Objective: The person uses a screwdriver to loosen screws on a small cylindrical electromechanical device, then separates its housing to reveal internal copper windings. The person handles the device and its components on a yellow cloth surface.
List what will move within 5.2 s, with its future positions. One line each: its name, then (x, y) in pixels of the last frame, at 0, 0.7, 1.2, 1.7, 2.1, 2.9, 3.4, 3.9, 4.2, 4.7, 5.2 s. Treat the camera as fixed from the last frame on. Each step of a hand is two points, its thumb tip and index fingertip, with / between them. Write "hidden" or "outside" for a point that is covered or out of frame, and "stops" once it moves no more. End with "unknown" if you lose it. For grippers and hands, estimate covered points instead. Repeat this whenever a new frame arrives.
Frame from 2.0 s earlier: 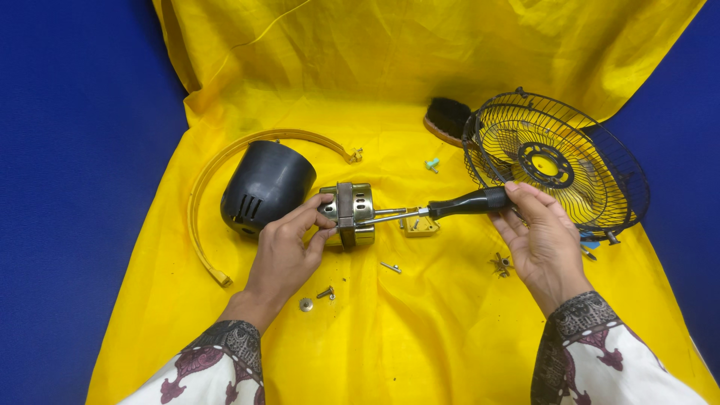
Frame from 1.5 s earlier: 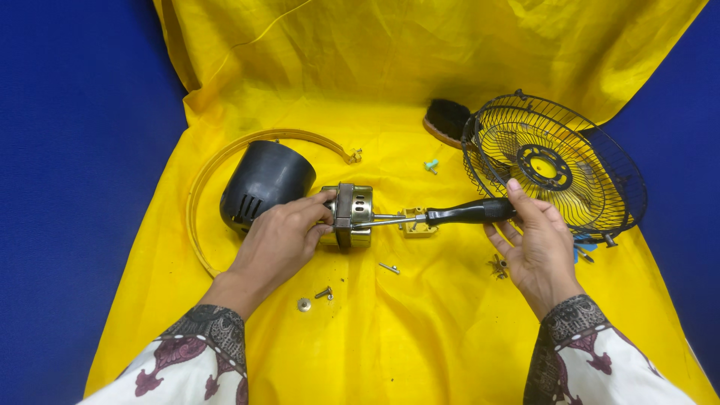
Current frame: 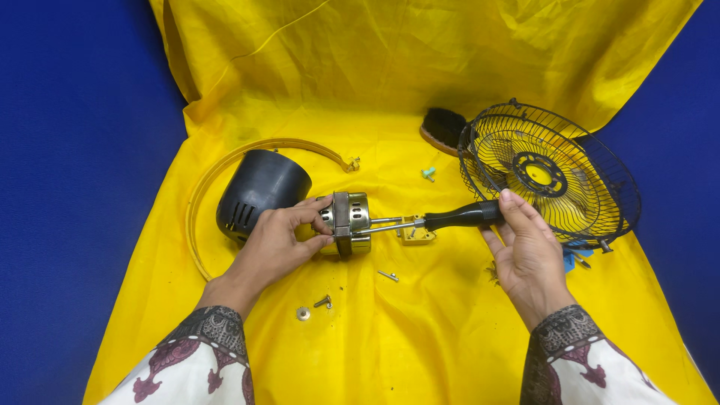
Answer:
right hand: (507, 198)/(508, 195) (505, 203)/(516, 197) (505, 199)/(511, 193) (503, 206)/(509, 203) (505, 208)/(508, 202) (504, 201)/(508, 200) (503, 201)/(511, 198) (505, 194)/(512, 193) (509, 196)/(516, 189) (506, 194)/(515, 181) (507, 197)/(511, 193)

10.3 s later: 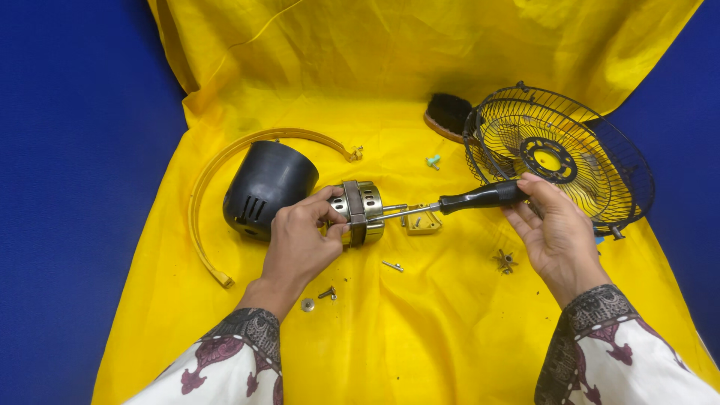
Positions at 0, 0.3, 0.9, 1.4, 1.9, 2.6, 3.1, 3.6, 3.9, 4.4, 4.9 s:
right hand: (528, 181)/(527, 175) (523, 182)/(528, 178) (528, 187)/(525, 186) (520, 182)/(525, 185) (520, 178)/(519, 173) (521, 188)/(526, 182) (522, 189)/(533, 181) (520, 198)/(524, 188) (521, 189)/(533, 186) (522, 182)/(525, 172) (521, 176)/(522, 173)

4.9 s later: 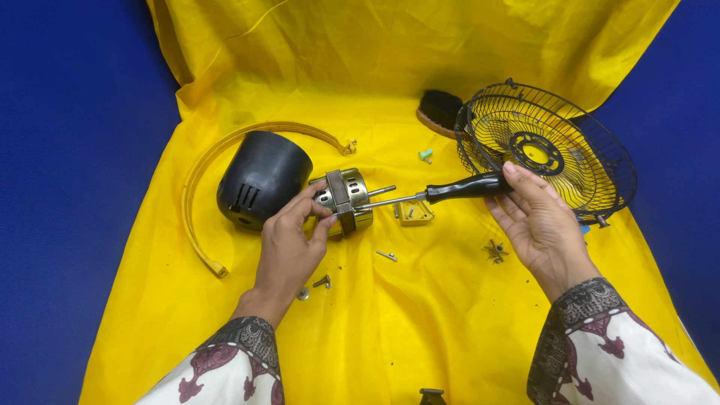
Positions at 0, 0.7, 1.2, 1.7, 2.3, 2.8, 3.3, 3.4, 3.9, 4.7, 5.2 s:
black-handled screwdriver: (438, 194) (439, 206) (446, 213) (460, 207) (458, 214) (462, 215) (466, 220) (469, 218) (455, 227) (449, 211) (436, 229)
metal fan motor: (342, 202) (342, 203) (342, 207) (344, 205) (348, 205) (347, 205) (350, 205) (350, 205) (351, 208) (341, 207) (337, 219)
long silver bolt: (357, 209) (358, 211) (357, 212) (359, 212) hidden hidden (387, 251) stops
left hand: (329, 219)/(322, 217) (331, 221)/(324, 219) (333, 222)/(332, 212) (339, 214)/(336, 208) (368, 216)/(365, 210) (389, 206)/(378, 200) (371, 197)/(341, 164) (371, 203)/(343, 173) (366, 237)/(352, 179) (358, 239)/(328, 161) (365, 246)/(298, 166)
right hand: (513, 171)/(513, 168) (500, 185)/(513, 182) (513, 192)/(504, 197) (530, 196)/(519, 204) (530, 205)/(520, 206) (529, 214)/(516, 221) (525, 225)/(510, 229) (526, 226)/(510, 230) (502, 216)/(492, 223) (503, 197)/(503, 197) (485, 205)/(486, 203)

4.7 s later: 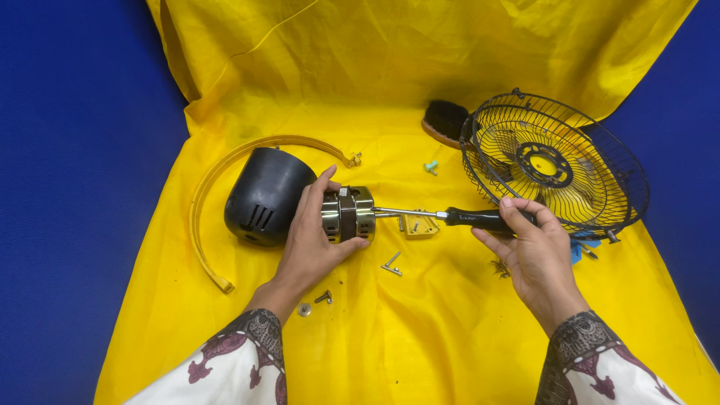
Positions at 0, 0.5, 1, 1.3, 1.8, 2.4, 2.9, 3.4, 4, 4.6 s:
black-handled screwdriver: (454, 217) (442, 235) (446, 228) (449, 216) (443, 219) (443, 230) (441, 232) (440, 233) stops
metal fan motor: (347, 215) (343, 227) (344, 229) (345, 215) (353, 230) stops
left hand: (364, 246)/(333, 170) (371, 253)/(305, 175) (360, 258)/(336, 208) (359, 239)/(338, 187) (373, 256)/(349, 198) (365, 264)/(351, 212) (366, 263)/(352, 210) (369, 260)/(353, 210) (376, 234)/(368, 218) (382, 230)/(370, 219)
right hand: (509, 203)/(509, 203) (490, 211)/(492, 209) (499, 206)/(499, 203) (504, 203)/(508, 199) (497, 204)/(500, 201) (494, 217)/(500, 220) (492, 218)/(496, 220) (487, 218)/(493, 221) (482, 218)/(470, 232) (485, 222)/(474, 234)

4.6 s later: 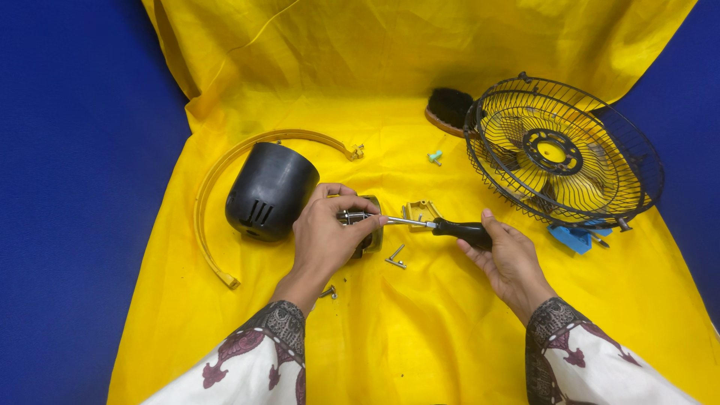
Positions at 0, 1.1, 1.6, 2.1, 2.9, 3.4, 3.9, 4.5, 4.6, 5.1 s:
black-handled screwdriver: (440, 227) (440, 224) (437, 215) (436, 208) (434, 209) (436, 206) (436, 201) (439, 207) stops
metal fan motor: (354, 225) (349, 231) (346, 215) (343, 216) (340, 217) (343, 216) (345, 219) stops
left hand: (383, 223)/(370, 211) (348, 255)/(342, 243) (333, 231)/(335, 220) (331, 232)/(328, 223) (331, 234)/(330, 223) (331, 234)/(332, 222) (332, 237)/(334, 226) stops
right hand: (490, 211)/(479, 224) (490, 206)/(499, 205) (493, 200)/(502, 192) (489, 186)/(498, 182) (487, 185)/(489, 186) (498, 183)/(495, 186) (497, 179)/(503, 172) (482, 191)/(504, 185) (486, 187)/(507, 185) (485, 182)/(503, 181)

